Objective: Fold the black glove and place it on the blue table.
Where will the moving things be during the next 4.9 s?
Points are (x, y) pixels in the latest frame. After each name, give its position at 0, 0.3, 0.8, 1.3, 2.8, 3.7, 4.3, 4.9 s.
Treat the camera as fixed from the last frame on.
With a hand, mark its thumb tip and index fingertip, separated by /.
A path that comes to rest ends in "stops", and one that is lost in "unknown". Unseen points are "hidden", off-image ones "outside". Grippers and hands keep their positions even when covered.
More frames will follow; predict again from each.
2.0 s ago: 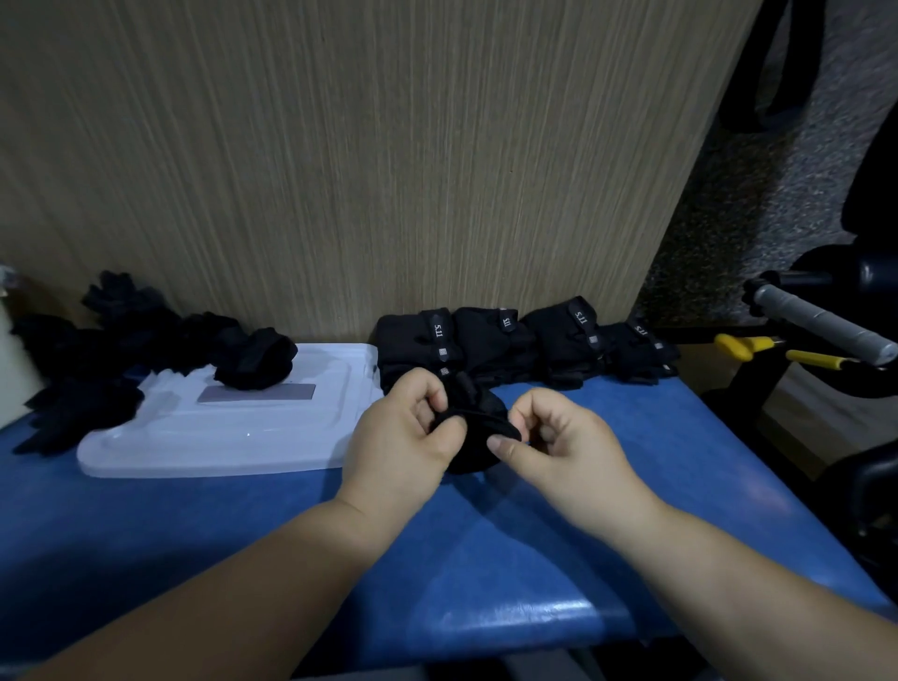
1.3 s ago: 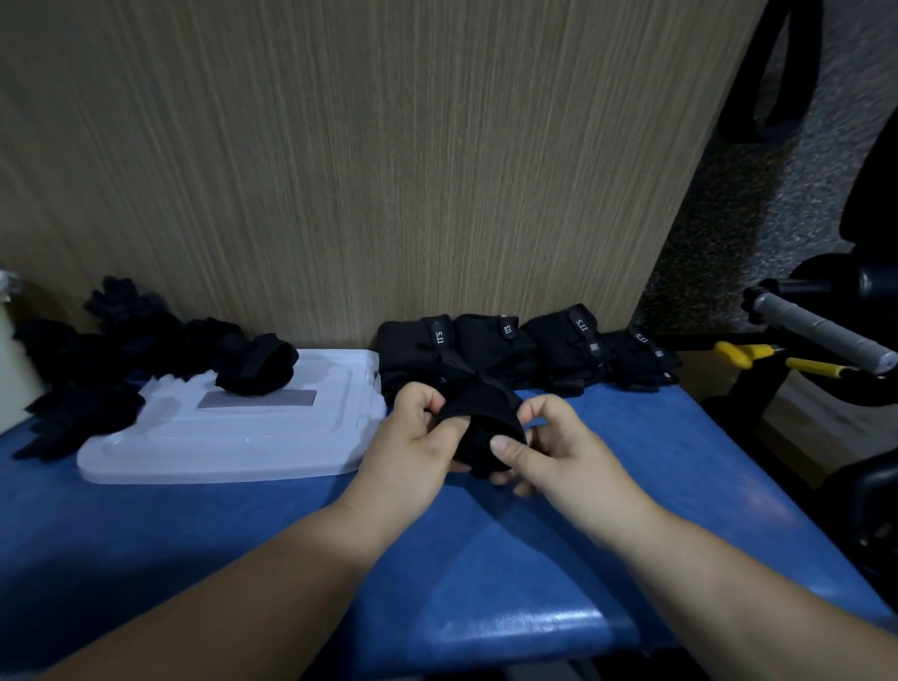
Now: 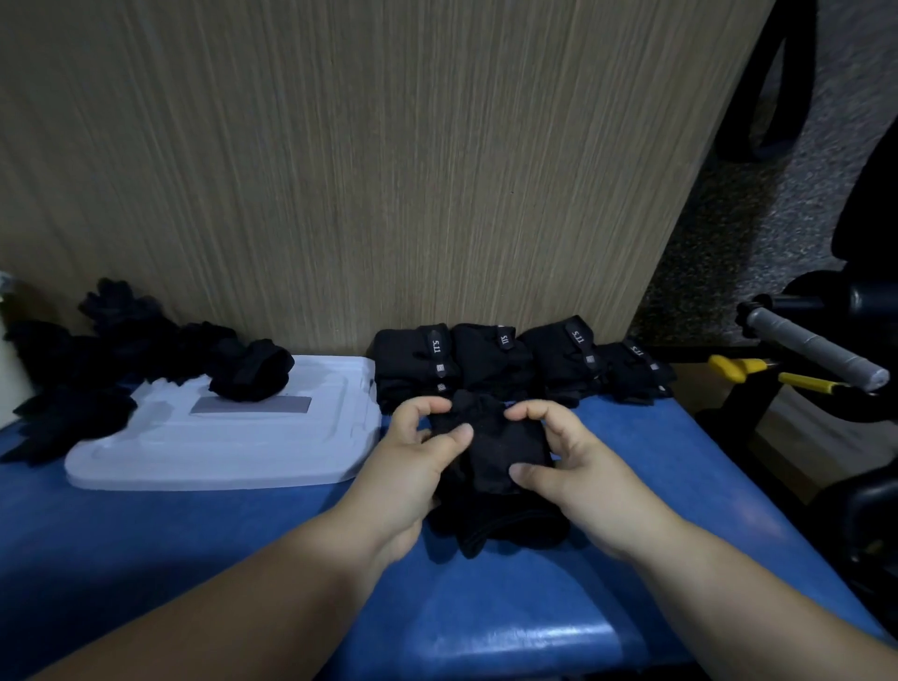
black fingerless glove: (494, 475) (502, 492) (492, 494) (499, 493) (613, 476) (667, 467) stops
black fingerless glove: (251, 371) (251, 371) (251, 371) (251, 371) (251, 371) (251, 371) (251, 371) (278, 386)
left hand: (472, 427)/(458, 402) (476, 461)/(466, 423) (487, 473)/(448, 435) (476, 486)/(490, 473) (651, 504)/(634, 444) (420, 431)/(408, 396) (231, 411)/(224, 398) (246, 403)/(243, 362)
right hand: (506, 472)/(501, 421) (521, 487)/(509, 423) (494, 515)/(489, 450) (505, 496)/(500, 440) (649, 473)/(648, 434) (518, 433)/(501, 422) (271, 381)/(273, 343) (279, 394)/(275, 365)

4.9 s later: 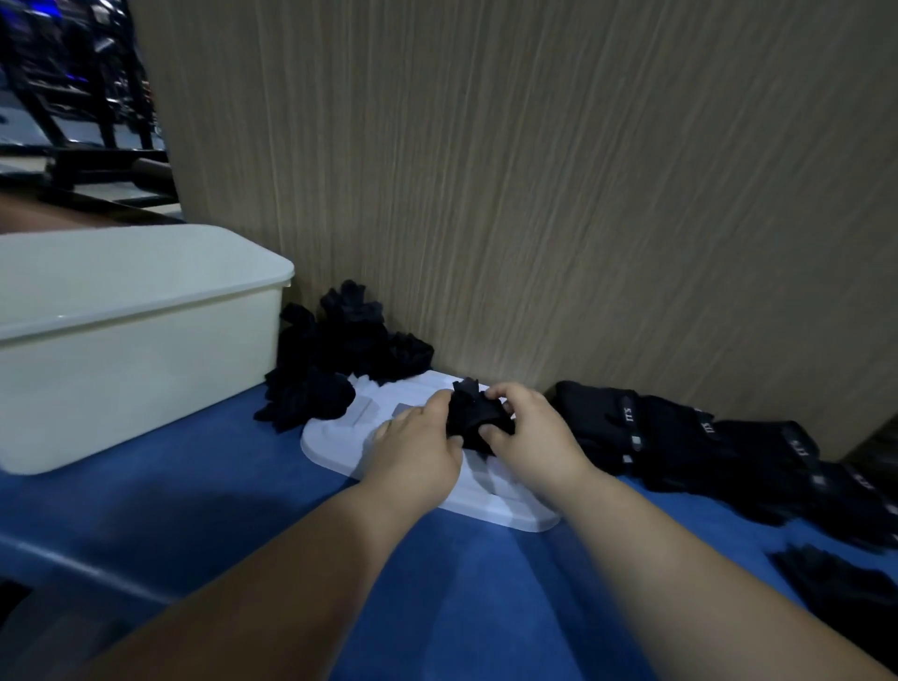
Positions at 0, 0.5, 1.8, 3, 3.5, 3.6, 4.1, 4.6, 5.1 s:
black fingerless glove: (846, 593) (846, 593) (846, 593) (846, 593) (846, 593) (846, 593) (846, 593) (846, 593) (805, 620)
black fingerless glove: (477, 414) (674, 513) (787, 573) (798, 583) (753, 557) (755, 557) (763, 605) (761, 615) (801, 640)
left hand: (457, 425)/(457, 385) (638, 518)/(643, 489) (776, 554)/(778, 563) (736, 502)/(709, 574) (703, 520)/(649, 462) (703, 519)/(651, 446) (705, 558)/(672, 463) (755, 624)/(744, 562) (753, 623)/(765, 566)
right hand: (483, 423)/(482, 394) (692, 518)/(677, 498) (767, 580)/(799, 546) (834, 586)/(866, 590) (806, 610)/(831, 576) (823, 591)/(823, 561) (777, 602)/(805, 558) (767, 611)/(754, 567) (891, 606)/(876, 591)

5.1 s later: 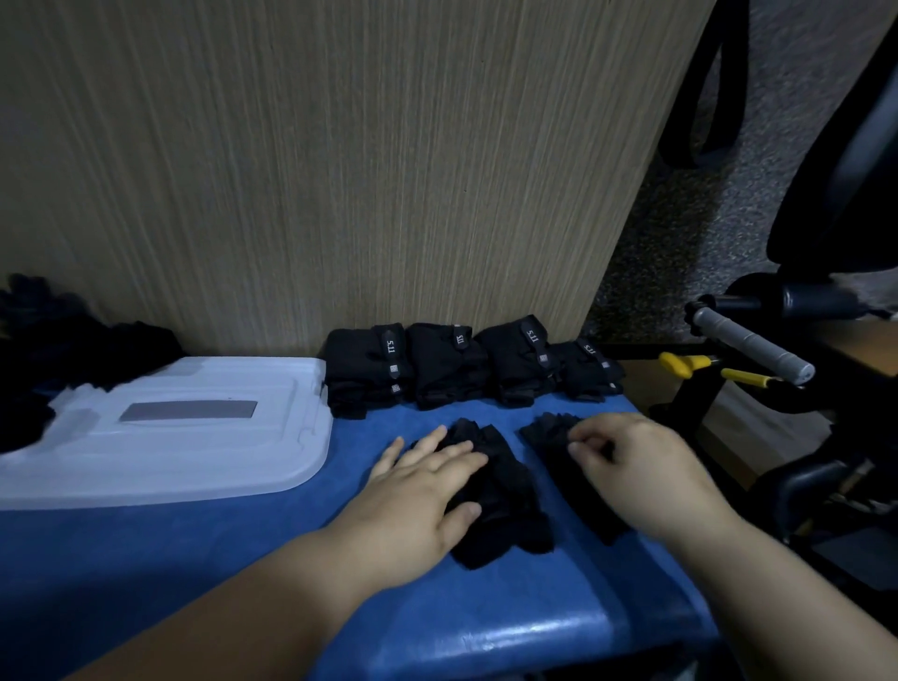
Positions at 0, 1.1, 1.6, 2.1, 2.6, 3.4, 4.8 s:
black fingerless glove: (572, 470) (499, 468) (490, 470) (475, 477) (468, 483) (461, 491) (482, 462)
black fingerless glove: (498, 494) (487, 538) (487, 538) (518, 540) (516, 537) (520, 539) hidden
left hand: (477, 495)/(491, 444) (472, 435)/(464, 465) (467, 471)/(444, 426) (452, 471)/(456, 444) (458, 482)/(479, 436) (437, 509)/(441, 437) (450, 459)/(459, 458)
right hand: (570, 441)/(564, 433) (540, 429)/(516, 429) (515, 446)/(527, 440) (493, 458)/(491, 434) (490, 452)/(473, 428) (504, 469)/(488, 434) (509, 530)/(485, 465)

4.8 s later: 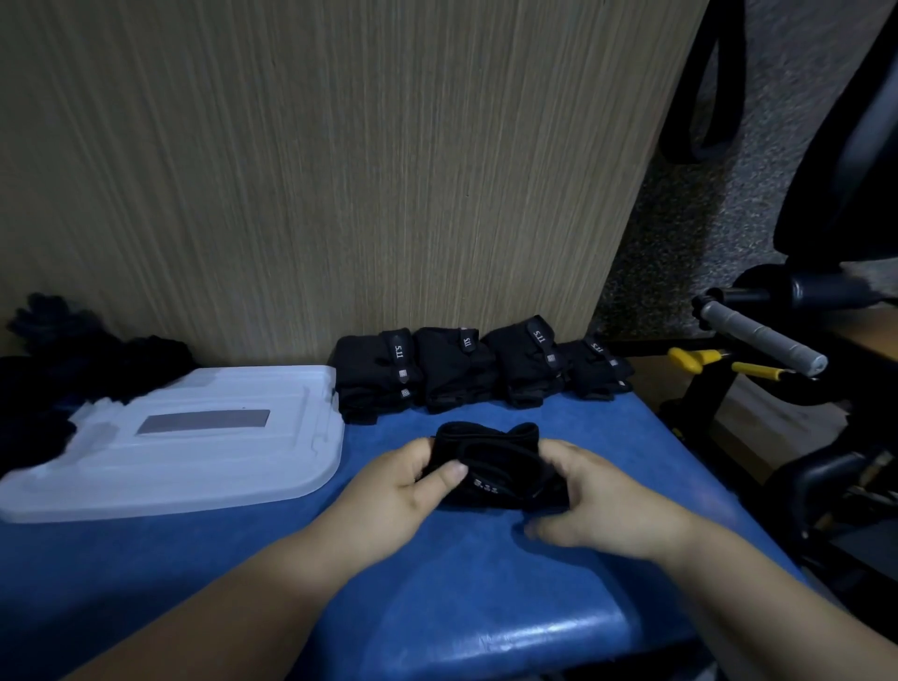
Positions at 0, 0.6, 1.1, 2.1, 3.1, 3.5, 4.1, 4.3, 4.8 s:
black fingerless glove: (494, 463) (486, 468) (484, 479) (472, 496) (555, 393) (577, 356) (552, 371) stops
left hand: (461, 461)/(471, 460) (460, 454)/(453, 431) (451, 453)/(435, 381) (435, 454)/(401, 443) (572, 353)/(548, 340) (561, 351)/(539, 312) (548, 365)/(537, 327) (552, 368)/(538, 329) (563, 369)/(538, 332)
right hand: (523, 531)/(496, 466) (501, 450)/(503, 438) (501, 451)/(521, 422) (481, 482)/(509, 480) (591, 370)/(606, 362) (607, 319)/(630, 320) (581, 327)/(597, 326) (594, 328)/(600, 329) (575, 329)/(593, 333)

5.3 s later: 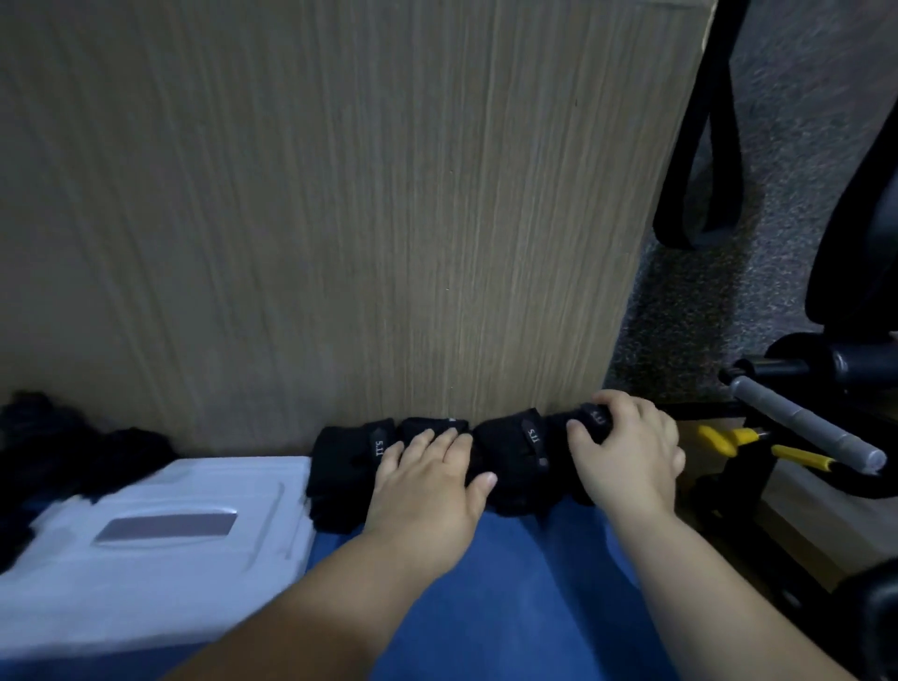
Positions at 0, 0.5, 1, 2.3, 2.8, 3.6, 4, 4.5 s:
black fingerless glove: (575, 438) (605, 428) stops
black fingerless glove: outside outside outside (419, 589) (417, 588) (425, 571) (441, 585) (391, 602)
left hand: (486, 461)/(467, 417) (103, 530)/(95, 509) outside (394, 606)/(419, 577) (419, 614)/(401, 599) (380, 576)/(360, 595) (399, 558)/(376, 613) (380, 553)/(395, 554)
right hand: (574, 420)/(591, 398) (239, 507)/(224, 502) outside/(23, 496) (421, 592)/(444, 574) (416, 618)/(433, 589) (466, 580)/(466, 571) (490, 564)/(484, 553) (429, 639)/(399, 565)

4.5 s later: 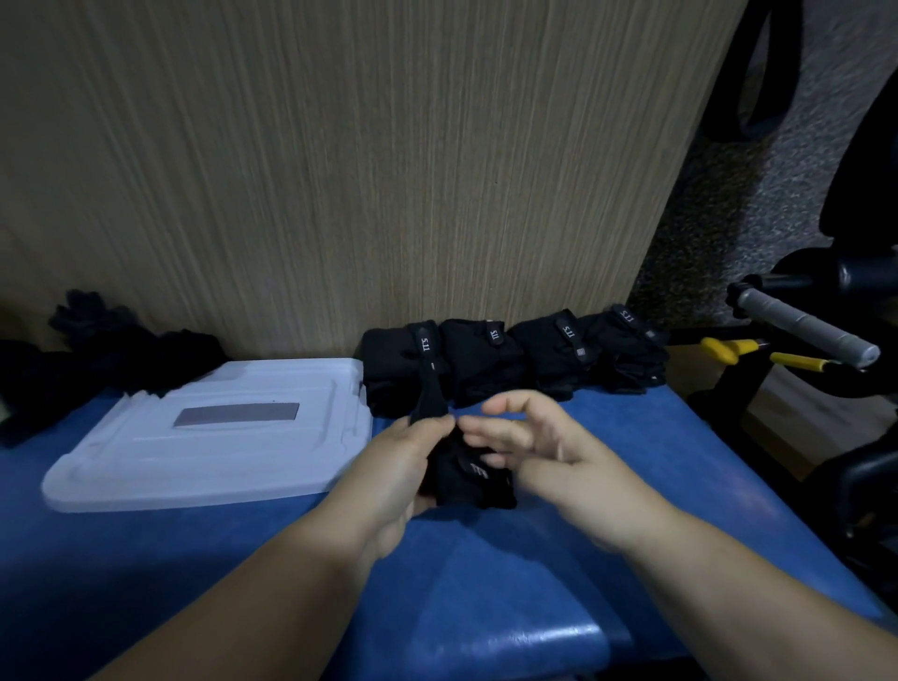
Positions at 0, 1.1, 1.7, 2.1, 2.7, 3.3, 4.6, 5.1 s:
black fingerless glove: (460, 461) (493, 449) (520, 422) (513, 417) (512, 435) (543, 450) (583, 468) (664, 453)
left hand: (454, 418)/(462, 423) (469, 428)/(505, 421) (483, 454)/(508, 467) (490, 430)/(511, 427) (486, 425)/(484, 403) (502, 413)/(453, 355) (557, 480)/(563, 438) (653, 472)/(632, 433)
right hand: (511, 473)/(480, 418) (500, 415)/(520, 403) (539, 418)/(526, 397) (524, 453)/(493, 434) (541, 379)/(505, 417) (560, 441)/(556, 424) (581, 461)/(598, 431) (664, 437)/(659, 409)

